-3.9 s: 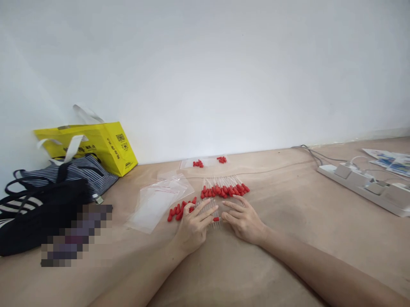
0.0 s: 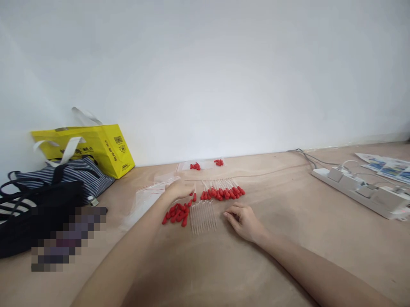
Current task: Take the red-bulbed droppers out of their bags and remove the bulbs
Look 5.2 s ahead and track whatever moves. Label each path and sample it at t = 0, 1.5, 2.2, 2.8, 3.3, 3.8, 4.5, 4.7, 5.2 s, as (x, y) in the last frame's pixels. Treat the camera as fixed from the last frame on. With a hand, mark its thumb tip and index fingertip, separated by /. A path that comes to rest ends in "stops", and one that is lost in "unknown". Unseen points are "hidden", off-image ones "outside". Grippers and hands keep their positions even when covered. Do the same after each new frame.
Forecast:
red dropper bulb: (194, 198) (210, 220) (211, 223) (173, 197) hidden hidden hidden hidden hidden
clear dropper tube: (195, 188) (216, 219) (218, 223) (218, 202) (217, 216) hidden hidden hidden hidden
red dropper bulb: (202, 197) (202, 197) (202, 197) (202, 197) (202, 197) (197, 198) (204, 217) (208, 215) (209, 217)
clear dropper tube: hidden (195, 188) (195, 188) (195, 188) (195, 188) (196, 189) (213, 215) stops
left hand: (194, 189)/(190, 196) (205, 218)/(211, 220) (201, 221)/(210, 225) (174, 201)/(176, 195) (178, 199)/(174, 203) (199, 194)/(196, 197) (206, 216)/(204, 217) (210, 215)/(210, 212) (206, 216)/(213, 213)
right hand: (227, 214)/(227, 221) (220, 218)/(215, 219) (224, 220)/(220, 223) (227, 210)/(219, 208) (221, 213)/(216, 214) (229, 209)/(224, 211) (218, 218)/(212, 209) (220, 215)/(214, 213) (221, 216)/(212, 216)

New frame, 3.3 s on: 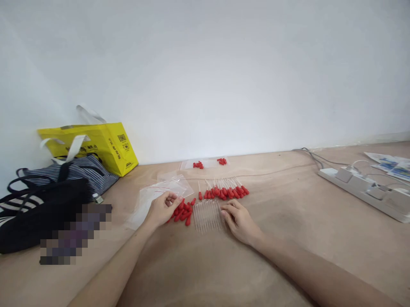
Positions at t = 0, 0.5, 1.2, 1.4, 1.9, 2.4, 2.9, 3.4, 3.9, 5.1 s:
red dropper bulb: (201, 196) (201, 197) (208, 216) (212, 214) (213, 216) (203, 213) (179, 195) (184, 200) hidden (179, 198)
clear dropper tube: (199, 187) (199, 187) (217, 215) (219, 213) (218, 216) (224, 211) (225, 202) (223, 216) hidden hidden
red dropper bulb: hidden hidden hidden hidden hidden hidden (205, 196) (205, 196) (205, 196) (199, 215)
left hand: (181, 198)/(177, 201) (202, 193)/(199, 196) (209, 215)/(208, 216) (213, 214)/(213, 211) (209, 215)/(217, 212) (200, 213)/(205, 217) (179, 200)/(182, 193) (187, 202)/(184, 202) (201, 188)/(199, 192) (202, 216)/(197, 219)
right hand: (225, 212)/(220, 213) (233, 208)/(228, 210) (221, 217)/(215, 208) (224, 214)/(217, 212) (224, 215)/(215, 215) (234, 212)/(229, 213) (236, 209)/(225, 203) (226, 211)/(223, 213) (231, 208)/(229, 215) (222, 218)/(216, 208)

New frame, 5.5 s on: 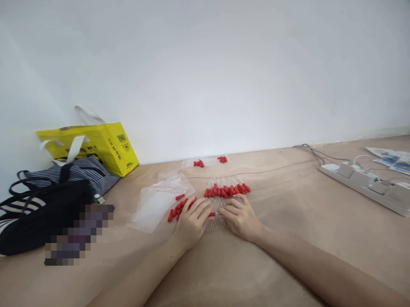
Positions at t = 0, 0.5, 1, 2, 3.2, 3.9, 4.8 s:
red dropper bulb: (211, 215) (212, 219) (204, 216) (172, 205) hidden hidden hidden
red dropper bulb: hidden (206, 194) (206, 194) (206, 194) (198, 196) (212, 213) (205, 215)
clear dropper tube: hidden hidden hidden hidden (205, 185) (219, 212) (231, 209)
left hand: (211, 214)/(214, 210) (206, 217)/(215, 218) (203, 216)/(209, 218) (171, 199)/(169, 203) (201, 193)/(204, 192) (211, 218)/(214, 210) (202, 214)/(204, 213)
right hand: (223, 213)/(218, 214) (222, 216)/(221, 219) (230, 213)/(228, 213) (229, 208)/(225, 206) (238, 204)/(235, 207) (223, 212)/(218, 213) (235, 209)/(233, 211)

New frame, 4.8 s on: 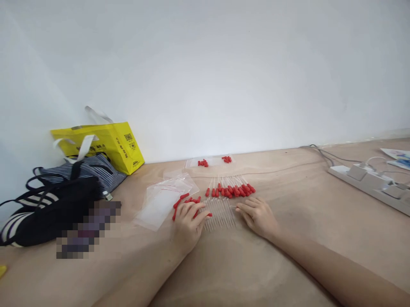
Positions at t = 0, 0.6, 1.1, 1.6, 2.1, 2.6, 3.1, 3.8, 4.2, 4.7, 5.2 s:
red dropper bulb: (209, 215) (172, 210) hidden hidden hidden hidden hidden hidden hidden hidden hidden
red dropper bulb: (208, 193) (208, 193) (208, 193) (209, 203) (211, 215) (217, 218) (218, 223) (219, 226) (207, 216) (211, 212) (221, 220)
clear dropper tube: (210, 183) (210, 183) (210, 183) (209, 182) (225, 215) (223, 217) (225, 224) (225, 226) (236, 204) (234, 213) hidden
left hand: (206, 214)/(208, 213) (174, 201)/(170, 206) (186, 196)/(184, 200) (209, 188)/(206, 192) (211, 217)/(209, 219) (216, 219)/(220, 215) (215, 222)/(217, 226) (213, 224)/(218, 229) (204, 217)/(209, 215) (206, 216)/(213, 209) (218, 225)/(221, 222)
right hand: (239, 210)/(237, 211) (234, 210)/(229, 205) (240, 204)/(234, 206) (243, 202)/(238, 203) (230, 215)/(224, 204) (227, 218)/(221, 218) (229, 220)/(226, 223) (232, 224)/(229, 228) (244, 209)/(234, 206) (239, 211)/(231, 209) (229, 218)/(222, 219)

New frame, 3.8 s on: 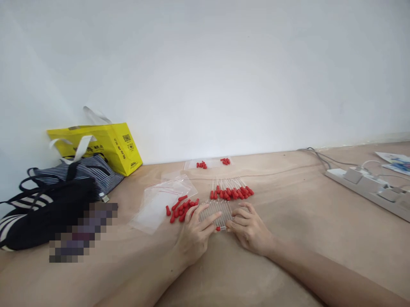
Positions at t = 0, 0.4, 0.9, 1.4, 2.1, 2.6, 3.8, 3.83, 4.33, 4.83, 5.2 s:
red dropper bulb: (218, 229) (206, 218) (209, 214) (220, 222) (243, 197) (249, 202) (249, 202) (249, 202) hidden hidden hidden
clear dropper tube: (224, 229) (235, 206) (233, 215) hidden hidden hidden hidden hidden hidden hidden hidden
red dropper bulb: hidden hidden (250, 191) (250, 191) (251, 187) (252, 184) (243, 212) (244, 211) (249, 200) stops
clear dropper tube: hidden hidden hidden hidden hidden (240, 187) (204, 219) (208, 218) (204, 207) (204, 213) hidden
left hand: (212, 226)/(217, 231) (203, 219)/(208, 217) (205, 218)/(211, 211) (217, 227)/(220, 225) (207, 221)/(210, 223) (208, 220)/(212, 212) (200, 216)/(203, 221) (201, 216)/(204, 220) (202, 207)/(204, 209) (205, 203)/(205, 206) (234, 199)/(231, 192)
right hand: (231, 226)/(228, 230) (243, 211)/(233, 208) (238, 213)/(230, 211) (228, 221)/(220, 221) (242, 197)/(239, 192) (255, 188)/(251, 185) (245, 213)/(242, 215) (246, 212)/(243, 213) (251, 199)/(252, 200) (248, 204)/(252, 205) (249, 204)/(251, 204)

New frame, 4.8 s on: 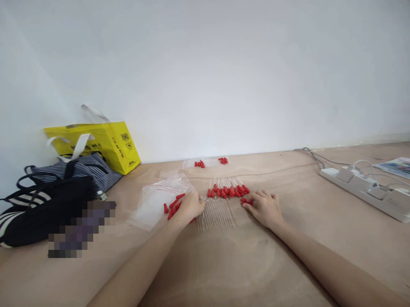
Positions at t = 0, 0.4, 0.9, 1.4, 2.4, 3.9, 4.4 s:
red dropper bulb: (209, 194) (211, 195) (214, 196) (225, 221) (225, 226) (244, 206) (244, 206)
clear dropper tube: (211, 183) (214, 185) (219, 188) (227, 200) (216, 224) hidden hidden
red dropper bulb: hidden hidden hidden (209, 193) (209, 193) (209, 193) (230, 190)
left hand: (202, 202)/(202, 205) (230, 197)/(228, 190) (216, 198)/(217, 202) (222, 230)/(222, 226) (212, 222)/(214, 225) (222, 197)/(223, 193) (228, 191)/(231, 190)
right hand: (244, 202)/(248, 203) (245, 202)/(247, 202) (245, 200)/(246, 204) (225, 209)/(226, 220) (226, 226)/(227, 228) (244, 203)/(243, 204) (247, 200)/(244, 202)

